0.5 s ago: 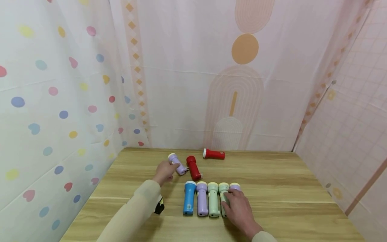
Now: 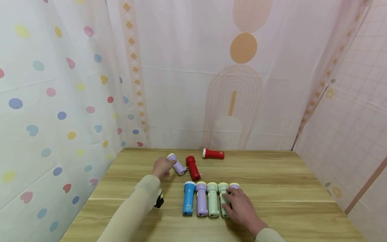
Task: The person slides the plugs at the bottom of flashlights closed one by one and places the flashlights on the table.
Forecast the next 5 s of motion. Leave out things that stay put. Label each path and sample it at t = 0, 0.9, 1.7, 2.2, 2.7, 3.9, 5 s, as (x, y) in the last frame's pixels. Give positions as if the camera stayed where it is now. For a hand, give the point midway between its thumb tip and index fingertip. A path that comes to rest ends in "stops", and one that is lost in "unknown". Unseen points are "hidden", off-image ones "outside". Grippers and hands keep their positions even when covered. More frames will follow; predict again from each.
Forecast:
purple flashlight with yellow rim: (177, 165) (177, 165) (177, 164) (176, 166) (171, 166) (176, 166) (184, 168)
left hand: (165, 163) (166, 161) (167, 161) (166, 162) (163, 163) (169, 163) (177, 167)

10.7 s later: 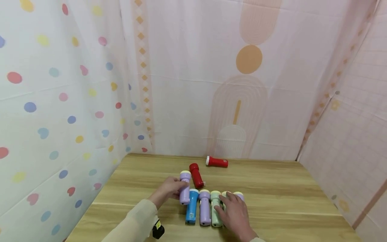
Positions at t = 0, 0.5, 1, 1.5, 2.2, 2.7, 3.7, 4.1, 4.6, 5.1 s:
purple flashlight with yellow rim: (185, 188) (182, 192) (180, 198) (179, 202) (180, 205) stops
left hand: (177, 184) (174, 188) (172, 194) (171, 197) (171, 201) (170, 199) (169, 188) (172, 183) (177, 178) (182, 174)

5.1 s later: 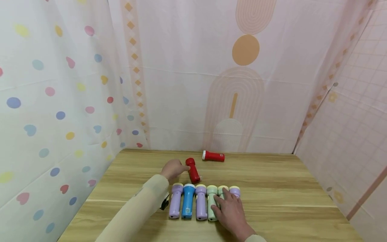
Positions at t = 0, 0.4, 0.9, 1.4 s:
left hand: (177, 170) (180, 168) (183, 167) (186, 167)

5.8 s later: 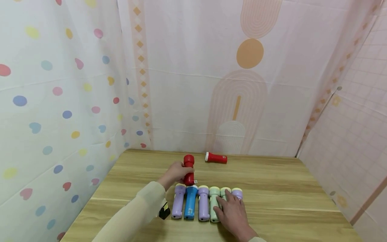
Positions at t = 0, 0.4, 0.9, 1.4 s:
all-red flashlight: (189, 170) (191, 171) (193, 173) (195, 175)

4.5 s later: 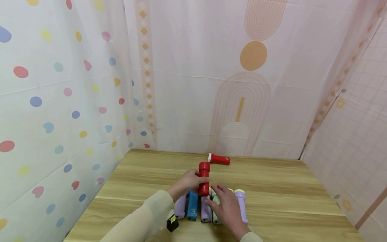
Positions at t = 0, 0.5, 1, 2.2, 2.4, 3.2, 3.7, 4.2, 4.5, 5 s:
all-red flashlight: (204, 179) (201, 178) (195, 177) (177, 178) (174, 181) (169, 195) (170, 199) stops
left hand: (198, 178) (195, 177) (188, 175) (170, 177) (167, 180) (163, 194) (163, 198) (163, 198) (162, 196) (169, 200)
right hand: (200, 191) (202, 193) (203, 194) (206, 202) stops

